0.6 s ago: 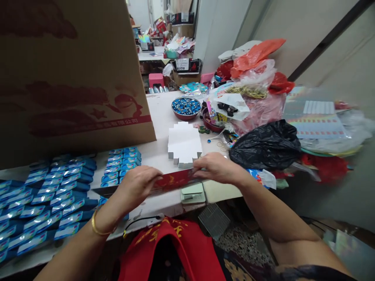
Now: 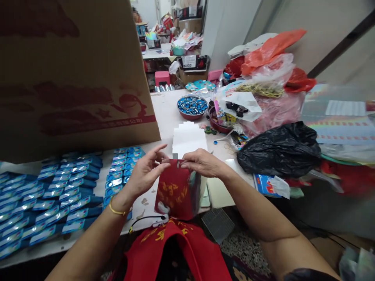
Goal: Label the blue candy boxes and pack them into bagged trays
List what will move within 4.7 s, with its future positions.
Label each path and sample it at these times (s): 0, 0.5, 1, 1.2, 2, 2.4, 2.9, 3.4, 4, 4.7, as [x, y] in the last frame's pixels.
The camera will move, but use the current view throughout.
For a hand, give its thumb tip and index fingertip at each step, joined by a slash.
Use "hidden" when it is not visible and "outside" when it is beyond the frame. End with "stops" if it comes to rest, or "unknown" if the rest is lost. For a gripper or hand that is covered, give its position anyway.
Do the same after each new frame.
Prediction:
holographic sticker sheet: [178, 190] [165, 194] [169, 198] [172, 202] [169, 206] [171, 204] [173, 200] [179, 199] stops
left hand: [167, 167]/[167, 151] [151, 172]/[154, 170] [148, 189]/[154, 182] [147, 192]/[152, 185] [153, 197]/[158, 193] [154, 194]/[158, 190] [151, 189]/[154, 190] [161, 186]/[166, 179] [161, 186]/[163, 186] [161, 184]/[164, 185]
right hand: [183, 166]/[186, 169] [165, 181]/[172, 173] [162, 189]/[174, 183] [162, 192]/[174, 186] [160, 201]/[168, 191] [160, 195]/[166, 192] [165, 189]/[168, 185] [170, 182]/[176, 182] [168, 190]/[178, 184] [179, 183]/[188, 180]

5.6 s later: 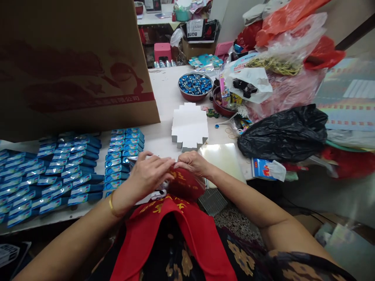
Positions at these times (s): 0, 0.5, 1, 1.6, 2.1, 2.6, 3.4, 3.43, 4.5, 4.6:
holographic sticker sheet: [185, 183] [186, 182] [187, 183] [187, 178] [193, 169] [251, 135] [172, 154] [168, 158] [104, 182] [97, 181]
left hand: [168, 170]/[172, 164] [172, 166]/[173, 163] [172, 169]/[170, 172] [176, 165]/[171, 169] [173, 158]/[169, 163] [147, 140]/[149, 121] [148, 138]/[136, 118] [145, 137]/[137, 120] [114, 162]/[118, 164] [111, 163]/[115, 165]
right hand: [173, 166]/[183, 169] [182, 174]/[191, 165] [182, 170]/[196, 171] [187, 170]/[193, 163] [189, 166]/[191, 160] [269, 125]/[263, 131] [222, 132]/[219, 134] [219, 132]/[217, 134] [123, 165]/[115, 162] [122, 167]/[114, 164]

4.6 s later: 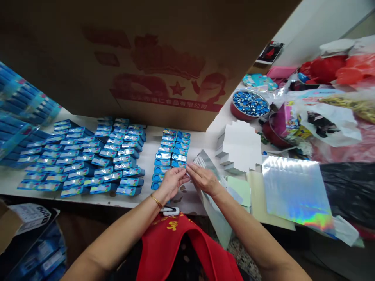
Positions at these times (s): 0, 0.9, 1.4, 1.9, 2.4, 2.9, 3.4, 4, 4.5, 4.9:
holographic sticker sheet: [213, 198] [155, 176] [155, 176] [155, 176] [155, 176] [185, 180] [190, 183] [196, 183] stops
small holographic label: hidden [167, 162] [154, 159] [158, 155] [161, 155] hidden hidden hidden hidden hidden
small holographic label: hidden hidden hidden hidden hidden hidden [178, 167] [156, 165] [158, 162] [160, 162]
left hand: [188, 169]/[187, 171] [156, 156]/[162, 157] [149, 157]/[149, 154] [155, 156]/[153, 151] [153, 155]/[153, 152] [173, 164]/[174, 166] [172, 162]/[173, 163] [150, 163]/[150, 160] [153, 161]/[152, 156] [155, 162]/[153, 157]
right hand: [192, 175]/[184, 169] [171, 160]/[172, 164] [158, 157]/[160, 158] [164, 154]/[163, 156] [167, 158]/[165, 154] [179, 167]/[175, 162] [181, 166]/[181, 168] [162, 163]/[163, 164] [164, 161]/[164, 162] [165, 162]/[166, 162]

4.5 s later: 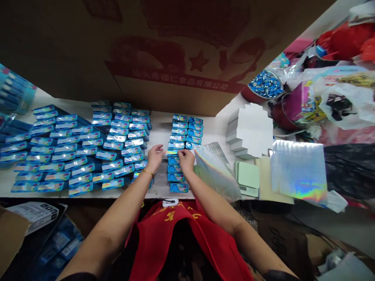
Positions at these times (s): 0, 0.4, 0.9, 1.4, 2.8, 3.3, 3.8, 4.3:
holographic sticker sheet: [216, 172] [216, 172] [212, 176] [211, 177] [212, 175] [212, 178] [216, 184] [223, 185]
left hand: [166, 152]/[163, 146] [167, 152]/[164, 147] [182, 150]/[182, 146] [194, 150]/[193, 152] [167, 159]/[166, 154] [172, 155]/[172, 150] [200, 154]/[199, 155] [205, 154]/[204, 156]
right hand: [179, 151]/[178, 152] [180, 152]/[179, 152] [194, 153]/[189, 149] [201, 156]/[196, 152] [180, 160]/[180, 161] [197, 162]/[191, 157] [207, 157]/[203, 155] [217, 158]/[213, 157]

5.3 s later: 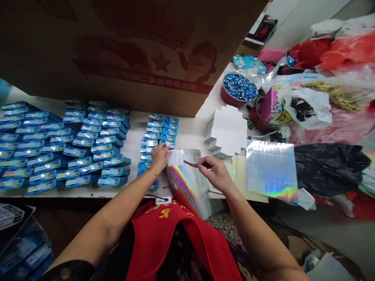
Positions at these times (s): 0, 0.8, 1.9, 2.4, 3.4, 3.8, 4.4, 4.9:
holographic sticker sheet: [190, 182] [185, 174] [187, 183] [187, 183] [192, 181] [188, 176] stops
small holographic label: [190, 164] [143, 168] hidden hidden hidden hidden hidden hidden
small holographic label: hidden hidden hidden hidden [198, 165] [153, 180] [142, 175] [144, 175]
left hand: [171, 151]/[171, 149] [136, 167]/[134, 161] [178, 154]/[177, 148] [181, 149]/[180, 152] [182, 152]/[184, 152] [149, 179]/[147, 172] [134, 173]/[136, 167] [137, 172]/[138, 168]

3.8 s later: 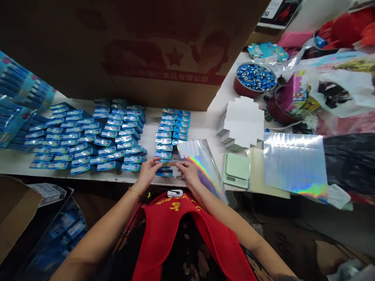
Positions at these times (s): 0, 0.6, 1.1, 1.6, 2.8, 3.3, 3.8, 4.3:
small holographic label: [169, 164] [158, 162] [160, 162] [161, 162] hidden hidden hidden hidden
small holographic label: hidden hidden hidden hidden hidden [199, 156] [163, 170] [159, 170]
left hand: [165, 163]/[163, 158] [152, 160]/[153, 156] [154, 160]/[155, 157] [151, 158]/[153, 156] [193, 143]/[192, 144] [190, 153]/[193, 150] [160, 176]/[160, 171] [154, 170]/[154, 166]
right hand: [177, 163]/[177, 164] [165, 162]/[165, 163] [168, 163]/[168, 162] [170, 167]/[164, 161] [204, 147]/[200, 146] [205, 159]/[204, 162] [168, 174]/[171, 176] [165, 173]/[166, 176]

